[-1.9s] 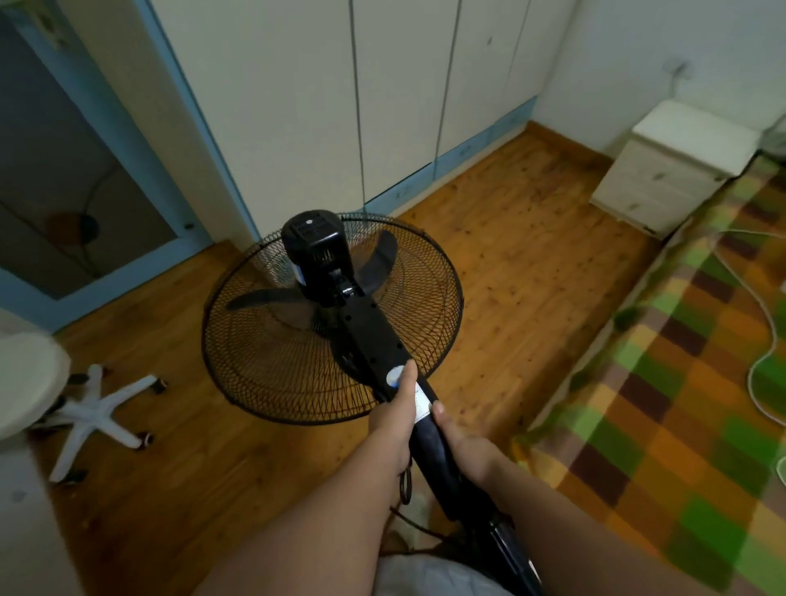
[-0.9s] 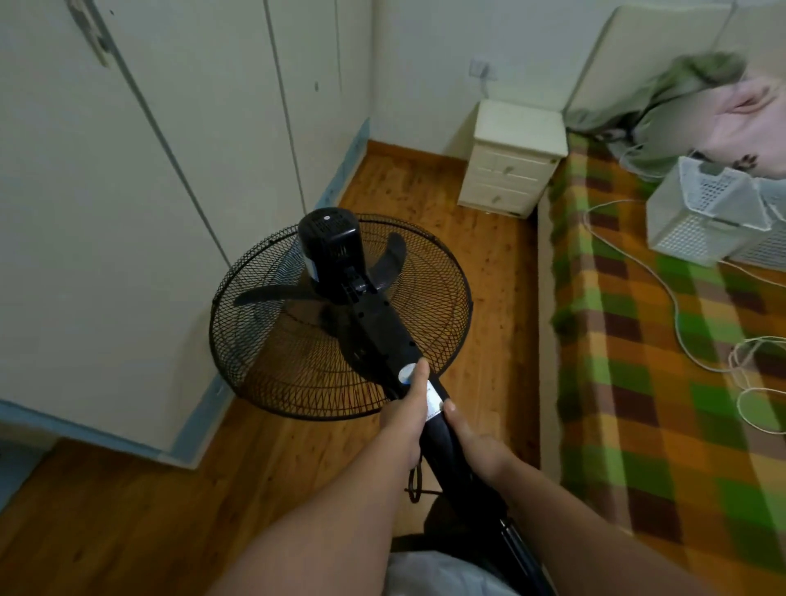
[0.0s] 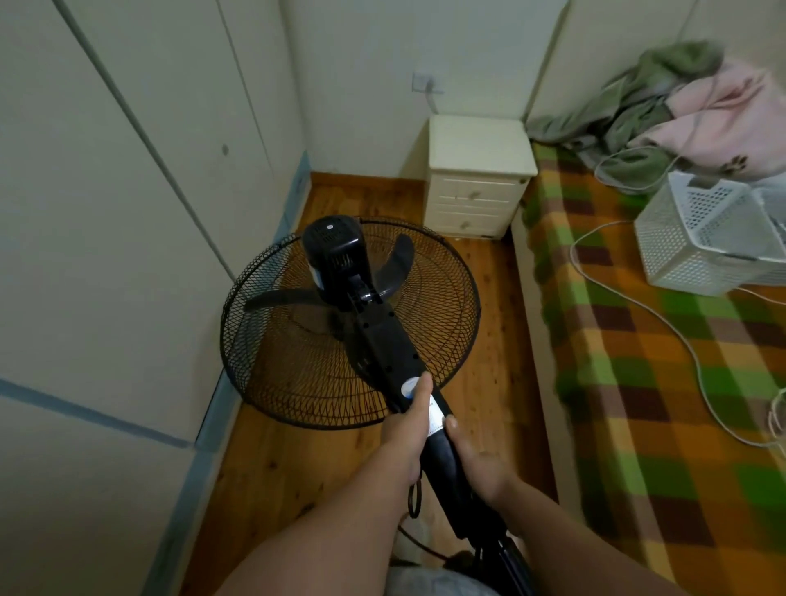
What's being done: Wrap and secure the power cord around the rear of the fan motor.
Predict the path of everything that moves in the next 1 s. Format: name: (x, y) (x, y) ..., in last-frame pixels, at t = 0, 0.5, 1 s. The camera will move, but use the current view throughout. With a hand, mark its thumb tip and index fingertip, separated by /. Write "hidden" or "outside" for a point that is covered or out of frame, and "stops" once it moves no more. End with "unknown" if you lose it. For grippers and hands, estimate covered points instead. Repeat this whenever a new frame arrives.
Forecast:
black pedestal fan: (372, 327) (356, 221) (346, 161)
black power cord: (415, 501) (369, 350) (344, 274)
left hand: (432, 373)/(421, 415) (395, 254)/(387, 301) (373, 193)/(369, 239)
right hand: (451, 414)/(450, 429) (400, 275)/(413, 303) (378, 217)/(399, 245)

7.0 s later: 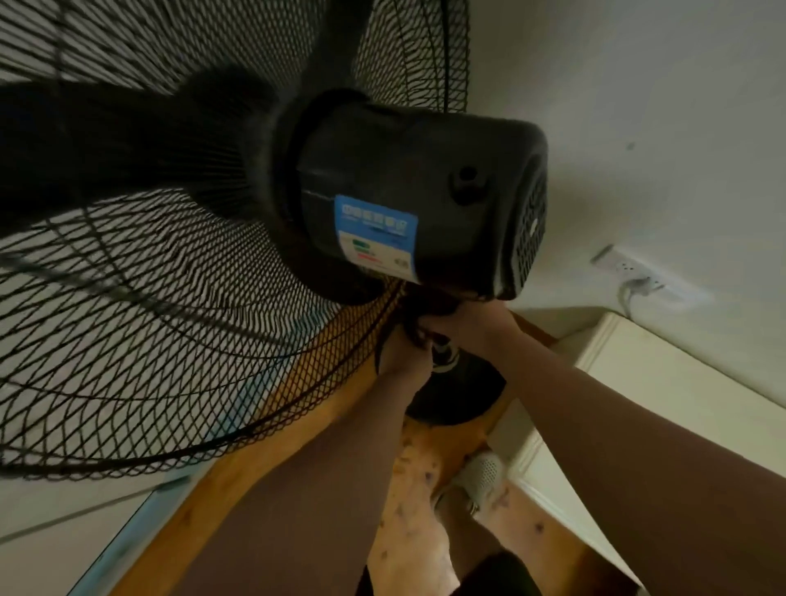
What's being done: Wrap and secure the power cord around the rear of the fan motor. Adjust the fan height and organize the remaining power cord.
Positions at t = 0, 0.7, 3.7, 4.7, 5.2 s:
black pedestal fan: (332, 234) (263, 235) (299, 350) stops
black power cord: (411, 332) (415, 368) (444, 474) (423, 558) outside
left hand: (425, 344)/(419, 342) (405, 378)/(406, 375) (453, 504)/(458, 489) outside outside
right hand: (423, 316)/(428, 302) (388, 285)/(428, 254) (449, 477)/(445, 468) outside outside

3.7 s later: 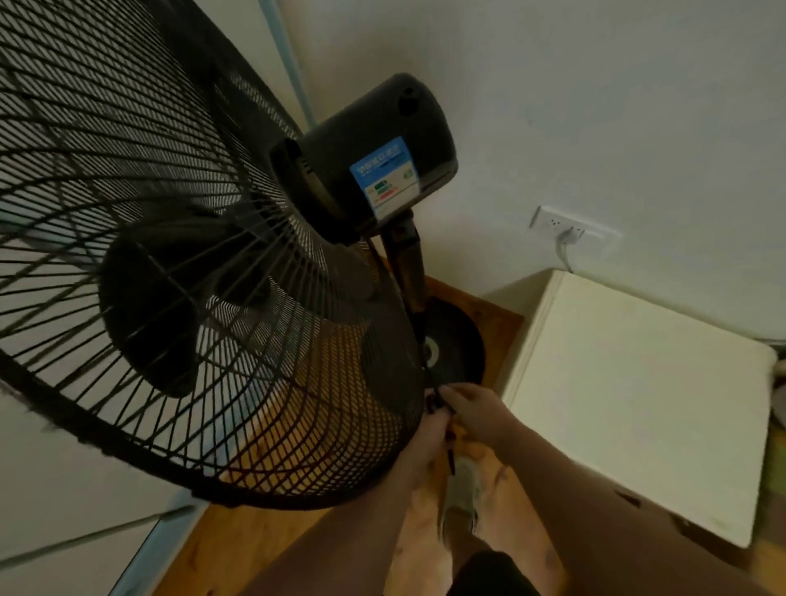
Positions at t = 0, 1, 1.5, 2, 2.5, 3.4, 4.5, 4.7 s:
black pedestal fan: (307, 258) (307, 258) (307, 258) (307, 258) (307, 258) (307, 258) (307, 258) (376, 288)
black power cord: (440, 412) (425, 499) (435, 589) outside outside (323, 557) (380, 364) (380, 364)
left hand: (448, 403)/(450, 396) (427, 520)/(439, 487) (465, 553)/(475, 518) outside/(457, 547) (378, 578)/(393, 526) (238, 432)/(257, 399) (389, 315)/(390, 276) (402, 306)/(406, 265)
right hand: (441, 386)/(438, 388) (428, 503)/(415, 490) (457, 523)/(452, 508) (455, 562)/(456, 534) (388, 541)/(389, 513) (319, 460)/(353, 436) (404, 314)/(391, 320) (403, 305)/(406, 294)

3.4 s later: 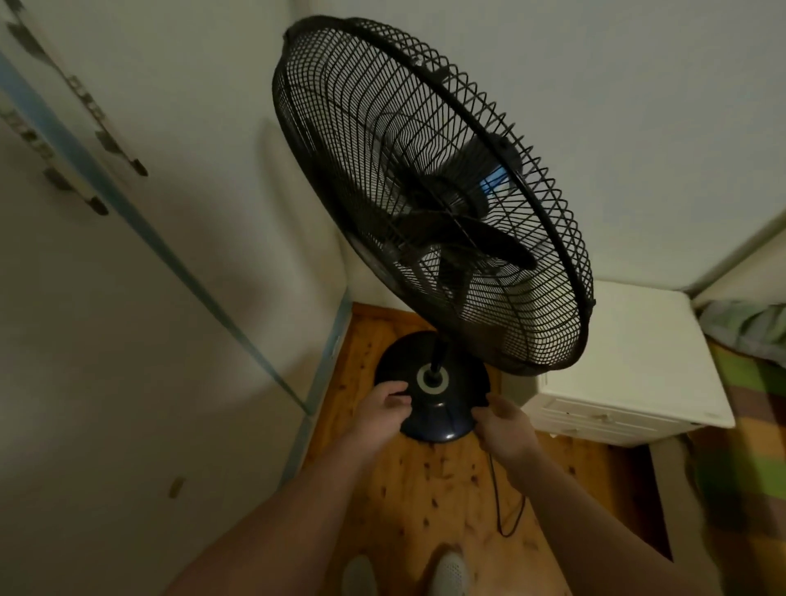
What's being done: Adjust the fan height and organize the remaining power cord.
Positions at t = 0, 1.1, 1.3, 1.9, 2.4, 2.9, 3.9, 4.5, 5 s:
black pedestal fan: (442, 234) (442, 234) (444, 293) (449, 275) (451, 276) (454, 270) (455, 285) (445, 285) (443, 300)
black power cord: (497, 498) (442, 366) stops
left hand: (410, 405)/(408, 380) (438, 324)/(426, 296) (447, 314)/(438, 284) (463, 302)/(459, 291) (463, 304)/(459, 297) (470, 300)/(460, 285) (470, 303)/(461, 304) (461, 302)/(449, 295) (457, 307)/(449, 305)
right hand: (475, 411)/(484, 393) (453, 318)/(444, 326) (450, 311)/(447, 304) (453, 315)/(448, 310) (455, 313)/(448, 309) (461, 302)/(445, 308) (424, 327)/(449, 312) (418, 333)/(436, 317) (426, 347)/(435, 334)

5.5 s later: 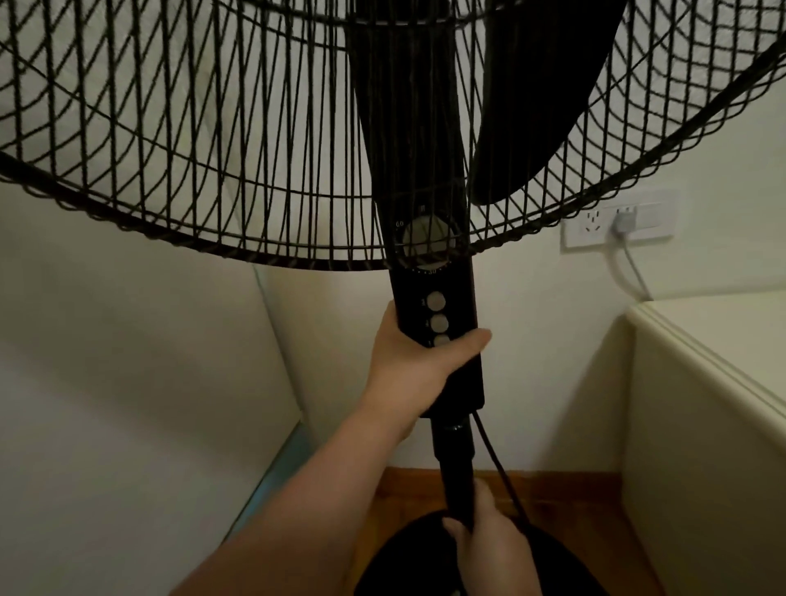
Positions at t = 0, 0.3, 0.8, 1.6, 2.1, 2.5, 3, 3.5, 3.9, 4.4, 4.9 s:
black pedestal fan: (420, 178) (411, 186) (399, 177) (401, 170) (400, 176) (404, 179) (406, 179) (406, 184) (408, 183) (409, 192) (413, 197)
left hand: (486, 336)/(443, 299) (473, 327)/(439, 294) (465, 325)/(428, 293) stops
right hand: (446, 512)/(466, 466) (442, 501)/(454, 457) (437, 489)/(453, 446) (476, 501)/(492, 448) (450, 446)/(462, 415) (402, 400)/(420, 378) (416, 426)/(429, 425) (403, 402)/(421, 393) (412, 430)/(417, 413) (415, 440)/(417, 423) (415, 436)/(417, 418)

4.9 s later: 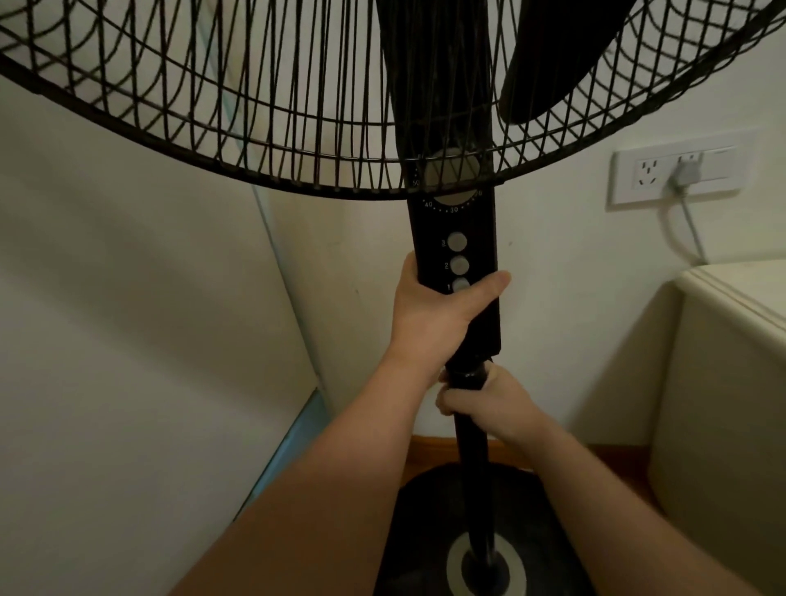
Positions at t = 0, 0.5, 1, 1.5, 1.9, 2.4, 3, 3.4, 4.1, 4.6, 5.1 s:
black pedestal fan: (447, 138) (448, 143) (462, 156) (425, 159) (413, 157) (438, 173) (451, 202) (451, 223) (450, 223) (448, 233) (445, 211)
left hand: (504, 283)/(459, 254) (502, 283)/(455, 255) (505, 281)/(457, 249) (506, 278)/(470, 254) (494, 335)/(450, 320) (482, 341)/(462, 322) (485, 307)/(461, 290) (474, 277)/(454, 263) (474, 308)/(482, 344) (475, 292)/(480, 326) (474, 227)/(476, 249)
right hand: (442, 407)/(444, 388) (440, 404)/(444, 390) (450, 421)/(443, 397) (474, 379)/(475, 342) (494, 351)/(474, 339) (487, 353)/(465, 369) (485, 325)/(469, 359) (482, 292)/(463, 318) (486, 365)/(484, 328) (434, 398)/(442, 373) (433, 400)/(445, 379)

